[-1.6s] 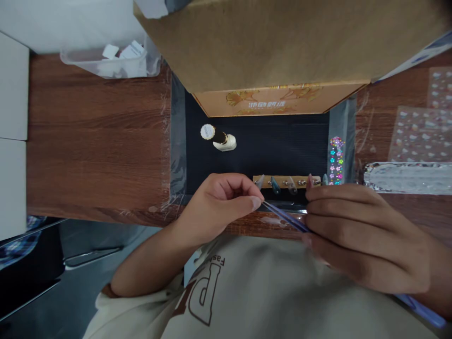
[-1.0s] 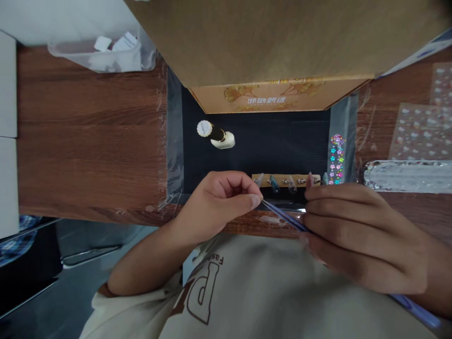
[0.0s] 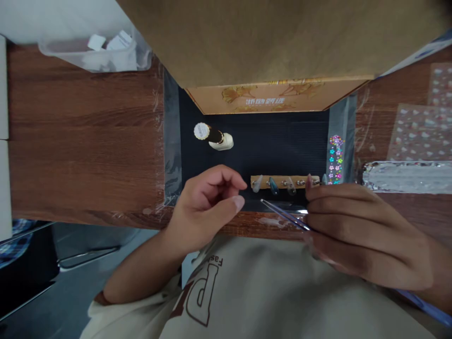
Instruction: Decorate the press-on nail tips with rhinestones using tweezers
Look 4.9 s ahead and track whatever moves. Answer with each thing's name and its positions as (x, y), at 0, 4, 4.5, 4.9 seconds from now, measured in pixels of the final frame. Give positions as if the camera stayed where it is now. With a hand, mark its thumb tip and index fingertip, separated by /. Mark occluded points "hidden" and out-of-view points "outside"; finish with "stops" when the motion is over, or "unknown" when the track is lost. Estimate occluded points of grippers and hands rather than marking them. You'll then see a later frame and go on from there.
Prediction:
purple tweezers: hidden (385, 226) (392, 227) (397, 227)
left hand: (247, 197)/(245, 193) (250, 185)/(251, 187) (252, 184)/(251, 188) (248, 180)/(251, 181)

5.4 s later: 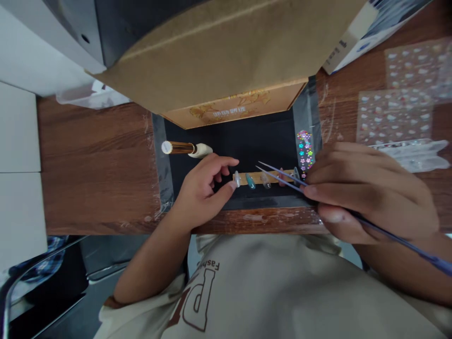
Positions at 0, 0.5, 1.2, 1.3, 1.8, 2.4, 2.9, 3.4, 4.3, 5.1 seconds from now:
purple tweezers: (335, 205) outside hidden outside outside outside outside outside hidden hidden
clear plastic rhinestone case: (408, 154) (408, 154) (408, 154) (408, 154) (408, 154) (408, 154) (408, 154) (408, 154) (390, 151) (385, 145)
left hand: (229, 182)/(237, 165) (220, 180)/(223, 171) (325, 227)/(325, 224) (322, 224)/(321, 221) (324, 222)/(319, 215) (322, 224)/(319, 219) (324, 220)/(333, 205) (331, 207)/(341, 185) (346, 169)/(361, 135) (383, 196)/(398, 141)

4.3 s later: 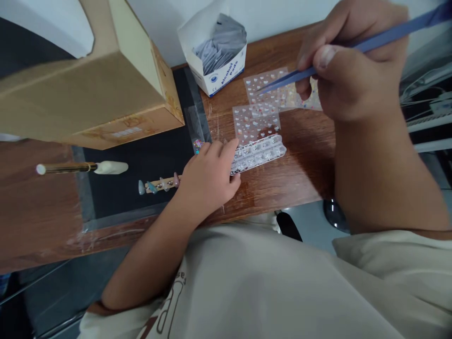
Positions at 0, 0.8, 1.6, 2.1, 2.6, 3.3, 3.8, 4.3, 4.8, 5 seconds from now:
purple tweezers: (350, 52) (354, 94) (376, 117) (368, 120) (316, 189) (298, 172) (298, 173) (301, 172) stops
clear plastic rhinestone case: (254, 154) (251, 150) (252, 152) (246, 152) (232, 146) (229, 144) (229, 144) (252, 145) (254, 145) (257, 147)
left hand: (234, 172)/(236, 144) (261, 189)/(254, 146) (233, 138)/(269, 129) (225, 150)/(242, 139) (216, 156)/(222, 133) (230, 203)/(234, 191) (237, 176)/(237, 163) (252, 144)/(254, 137) (254, 150)/(255, 141) (256, 144)/(255, 144)
right hand: (308, 57)/(302, 68) (335, 88)/(328, 91) (369, 108)/(348, 106) (364, 109)/(343, 110) (293, 189)/(290, 187) (280, 172)/(274, 171) (278, 170)/(275, 170) (278, 168)/(278, 171) stops

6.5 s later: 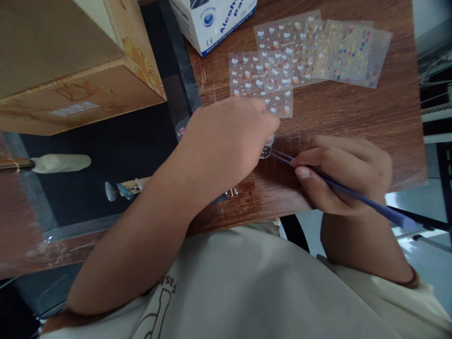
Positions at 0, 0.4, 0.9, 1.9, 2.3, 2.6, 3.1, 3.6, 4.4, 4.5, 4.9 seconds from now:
left hand: (264, 132)/(261, 143) (265, 132)/(261, 142) (267, 133)/(261, 142) (268, 134)/(261, 141) (267, 133)/(261, 141) (268, 132)/(261, 141) (269, 133)/(261, 141) (266, 132)/(262, 142) (273, 136)/(261, 143) stops
right hand: (295, 170)/(295, 177) (294, 169)/(292, 176) (292, 172)/(291, 178) (292, 172)/(289, 175) stops

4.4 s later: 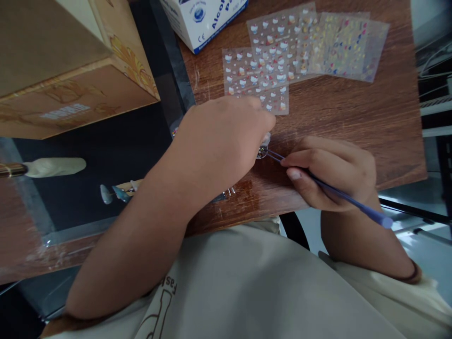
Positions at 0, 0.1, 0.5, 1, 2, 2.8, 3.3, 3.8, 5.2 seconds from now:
purple tweezers: (323, 185) (323, 185) (323, 185) (311, 194) (309, 194) (313, 193) (332, 177) (358, 154) (194, 164)
clear plastic rhinestone case: (263, 147) (263, 147) (263, 147) (263, 147) (263, 147) (264, 147) (263, 148) (263, 146) (193, 151)
left hand: (268, 134)/(258, 141) (266, 133)/(256, 141) (266, 132)/(258, 141) (265, 133)/(257, 141) (264, 135)/(256, 142) (258, 134)/(256, 141) (264, 137)/(257, 143) (254, 137)/(260, 130) (173, 197)/(169, 179)
right hand: (287, 171)/(282, 175) (288, 172)/(282, 175) (287, 173)/(283, 175) (283, 177)/(281, 181) (282, 180)/(276, 179) (285, 177)/(278, 179) unknown

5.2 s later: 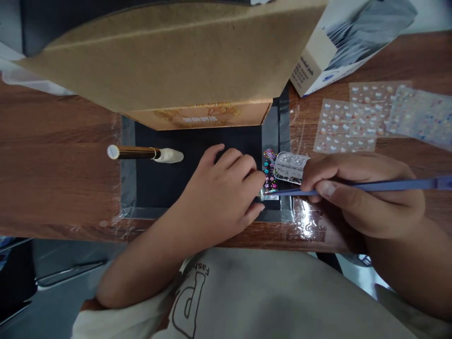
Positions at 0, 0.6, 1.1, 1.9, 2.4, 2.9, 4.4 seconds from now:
purple tweezers: (357, 188) (339, 186) (337, 185) (338, 188) (336, 189) (378, 243) (344, 238)
left hand: (259, 202)/(257, 185) (258, 198)/(255, 188) (259, 196)/(255, 189) (258, 196)/(255, 189) (258, 196)/(255, 190) (253, 196)/(255, 181) (247, 193)/(250, 180)
right hand: (312, 188)/(303, 196) (307, 186)/(297, 191) (304, 186)/(297, 190) (304, 189)/(300, 192) (306, 192)/(299, 197) (346, 244)/(335, 245) (319, 234)/(312, 228)

